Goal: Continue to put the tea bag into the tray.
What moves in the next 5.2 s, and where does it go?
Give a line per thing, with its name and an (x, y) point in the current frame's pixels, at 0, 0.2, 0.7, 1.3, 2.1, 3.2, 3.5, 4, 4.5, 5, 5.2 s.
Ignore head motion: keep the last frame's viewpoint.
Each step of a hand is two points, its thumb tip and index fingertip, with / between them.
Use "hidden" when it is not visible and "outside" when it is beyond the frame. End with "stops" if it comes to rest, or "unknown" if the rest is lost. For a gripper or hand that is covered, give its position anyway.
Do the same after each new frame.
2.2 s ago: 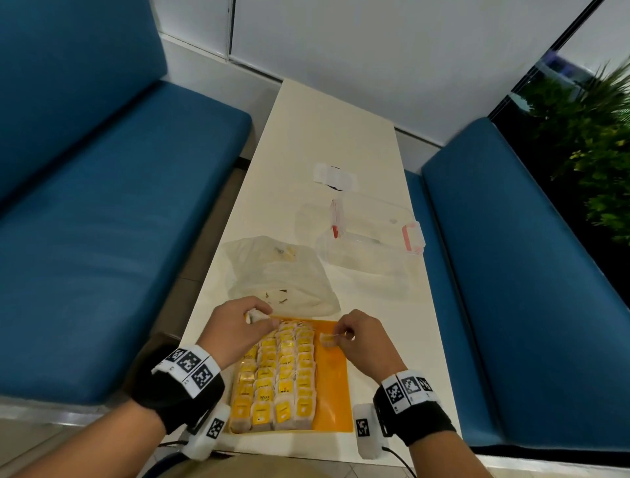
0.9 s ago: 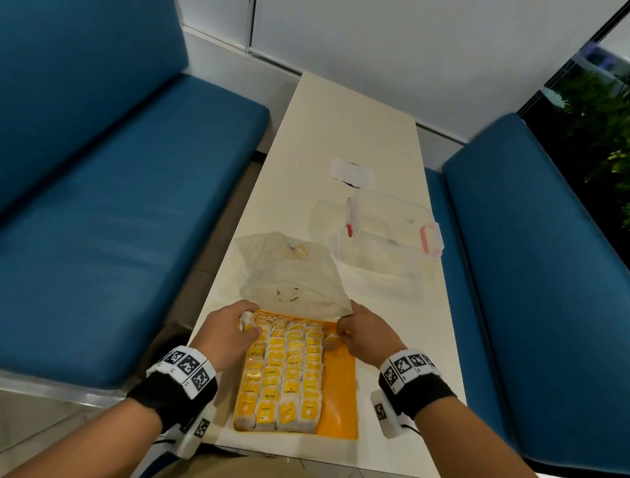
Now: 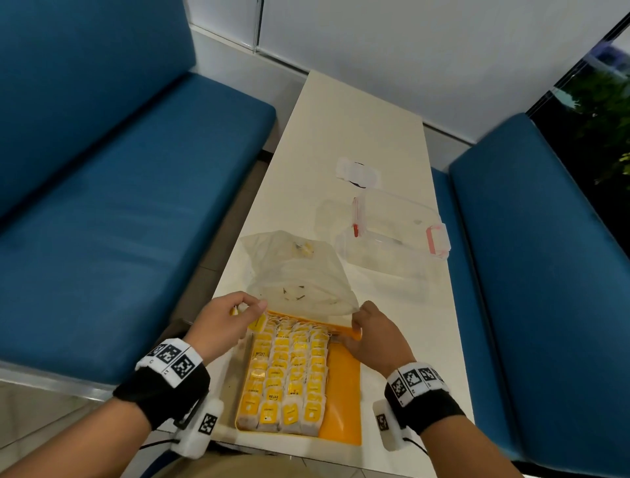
tea bag with yellow tag: (259, 320) (275, 318) (314, 316) (340, 357) (335, 349) hidden hidden hidden (336, 341) stops
tea bag with yellow tag: hidden hidden hidden hidden hidden (265, 324) (288, 324) (288, 317) (309, 300) (336, 351) (337, 388)
left hand: (265, 300)/(262, 310) (270, 292)/(281, 307) (308, 316)/(308, 318) (267, 318)/(261, 320) (263, 333)/(256, 325) (267, 278)/(294, 309) (284, 273)/(313, 308) (303, 280)/(317, 301) (302, 315)/(302, 309) (263, 326)/(248, 318) (263, 337)/(254, 321)
right hand: (342, 333)/(353, 329) (355, 327)/(366, 326) (318, 315)/(321, 315) (353, 345)/(345, 349) (344, 337)/(345, 343) (312, 330)/(313, 317) (291, 328)/(287, 302) (303, 313)/(295, 304) (324, 299)/(322, 296) (347, 354)/(338, 355) (348, 373)/(340, 377)

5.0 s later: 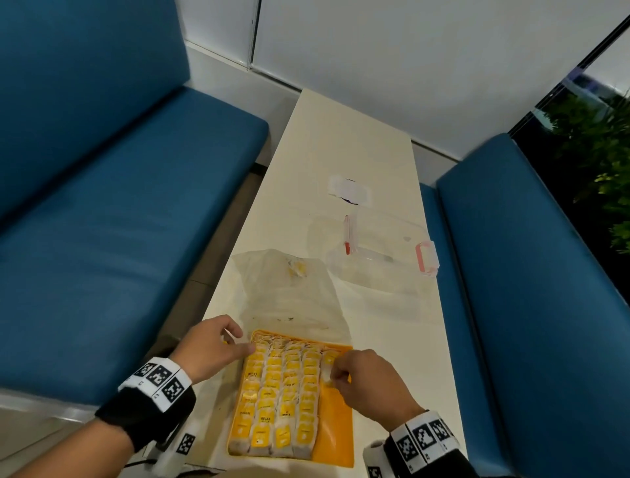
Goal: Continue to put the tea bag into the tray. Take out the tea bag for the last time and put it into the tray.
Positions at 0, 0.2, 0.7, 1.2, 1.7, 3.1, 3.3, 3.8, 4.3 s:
translucent plastic bag: (291, 294) (291, 294) (291, 294) (291, 294) (291, 294) (291, 294) (291, 294) (284, 284) (289, 264)
tea bag with yellow tag: (329, 373) (330, 410) (326, 370) (324, 371) (324, 371) (324, 371) (324, 371) (324, 371) hidden
tea bag with yellow tag: hidden (228, 346) (230, 345) (241, 337) (275, 334) (325, 388) (324, 387) (325, 384) hidden
left hand: (255, 346)/(241, 338) (255, 357)/(246, 342) (255, 358)/(250, 341) (243, 292)/(265, 318) (276, 294)/(301, 320) (253, 369)/(251, 341) (252, 369)/(251, 340) (264, 316)/(241, 293) (272, 245)/(264, 227)
right hand: (339, 375)/(330, 375) (341, 393)/(332, 397) (342, 359)/(338, 363) (307, 340)/(310, 331) (276, 334)/(267, 313) (340, 388)/(331, 392) (337, 369)/(331, 374) (308, 324)/(318, 288) (322, 288)/(326, 287)

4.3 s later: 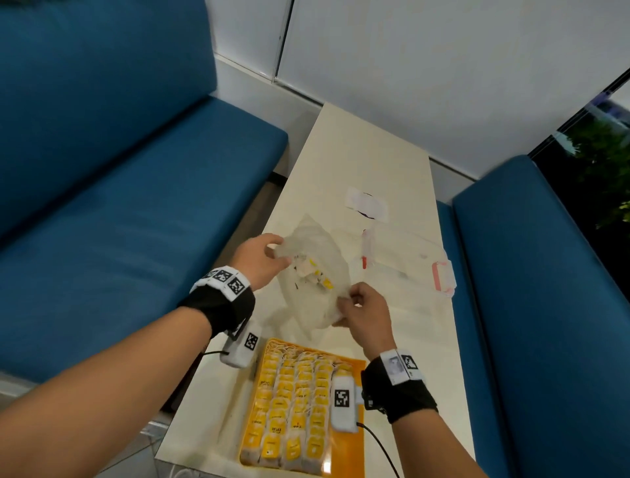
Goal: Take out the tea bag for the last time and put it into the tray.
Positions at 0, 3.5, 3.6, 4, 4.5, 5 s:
translucent plastic bag: (313, 276) hidden (263, 265) (293, 250) (306, 288) (304, 302)
tea bag with yellow tag: hidden hidden hidden (292, 250) (255, 289) (284, 345)
right hand: (339, 301)/(343, 300) (314, 270)/(331, 271) (282, 282)/(307, 256) (347, 270)/(335, 261) (353, 286)/(343, 279) (305, 339)/(301, 322)

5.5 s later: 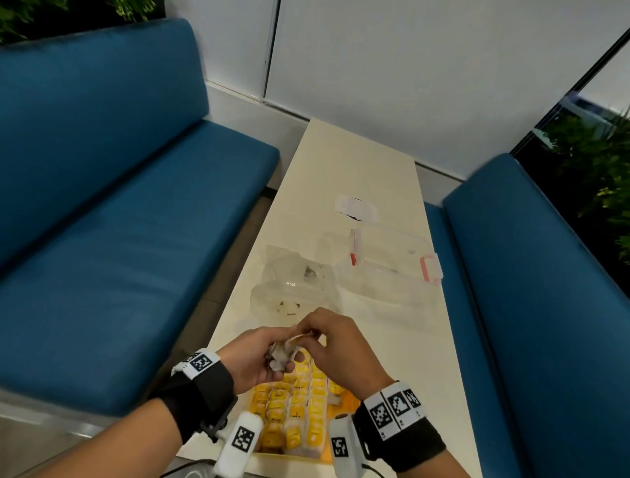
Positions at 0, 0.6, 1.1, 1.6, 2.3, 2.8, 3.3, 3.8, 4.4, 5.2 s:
tea bag with yellow tag: (285, 351) (339, 370) (333, 395) (332, 400) (330, 389) (330, 389) (330, 389) (330, 389) hidden hidden
tea bag with yellow tag: hidden hidden hidden hidden (264, 369) (278, 363) (308, 349) (340, 433) (333, 410) (331, 394)
tea bag with yellow tag: hidden hidden hidden hidden hidden hidden (268, 344) (240, 356) (242, 356) (268, 340)
left hand: (298, 326)/(310, 344) (269, 341)/(261, 349) (264, 381)/(252, 372) (263, 383)/(252, 373) (263, 317)/(289, 356) (287, 328)/(301, 356) (297, 352)/(289, 344) (263, 363)/(251, 353) (263, 365)/(252, 353) (269, 314)/(288, 328)
right hand: (301, 338)/(294, 335) (348, 356)/(340, 358) (343, 393)/(337, 396) (341, 375)/(336, 380) (293, 353)/(292, 341) (295, 347)/(290, 342) (315, 345)/(308, 332) (348, 412)/(342, 420) (336, 376)/(330, 382) (280, 348)/(291, 342)

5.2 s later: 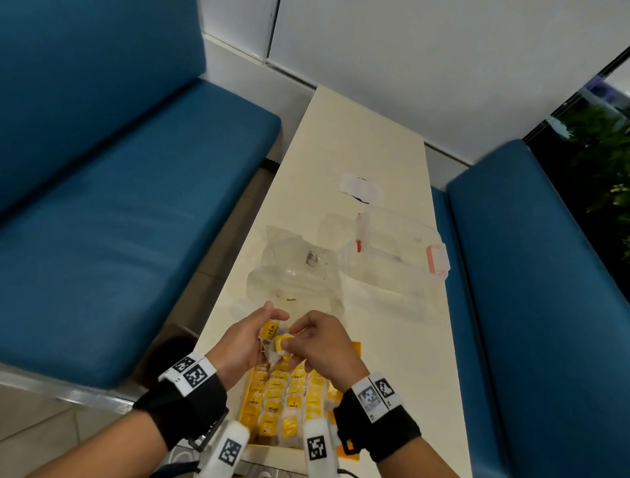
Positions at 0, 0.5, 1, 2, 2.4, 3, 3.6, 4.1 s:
tea bag with yellow tag: (282, 345) (298, 336) (337, 404) (330, 401) (333, 402) stops
tea bag with yellow tag: (269, 330) (267, 326) (241, 322) (239, 321) (273, 333) (295, 335) (335, 364) (338, 443)
left hand: (271, 303)/(290, 318) (288, 345)/(287, 321) (265, 334)/(254, 319) (250, 324)/(256, 313) (270, 333)/(283, 310) (299, 346)/(296, 352) (235, 335)/(257, 327) (259, 371)/(256, 345)
right hand: (282, 341)/(293, 334) (307, 335)/(307, 334) (354, 393)/(344, 402) (334, 366)/(325, 372) (274, 330)/(270, 321) (304, 333)/(306, 333) (336, 358)/(336, 361) (356, 433)/(349, 435)

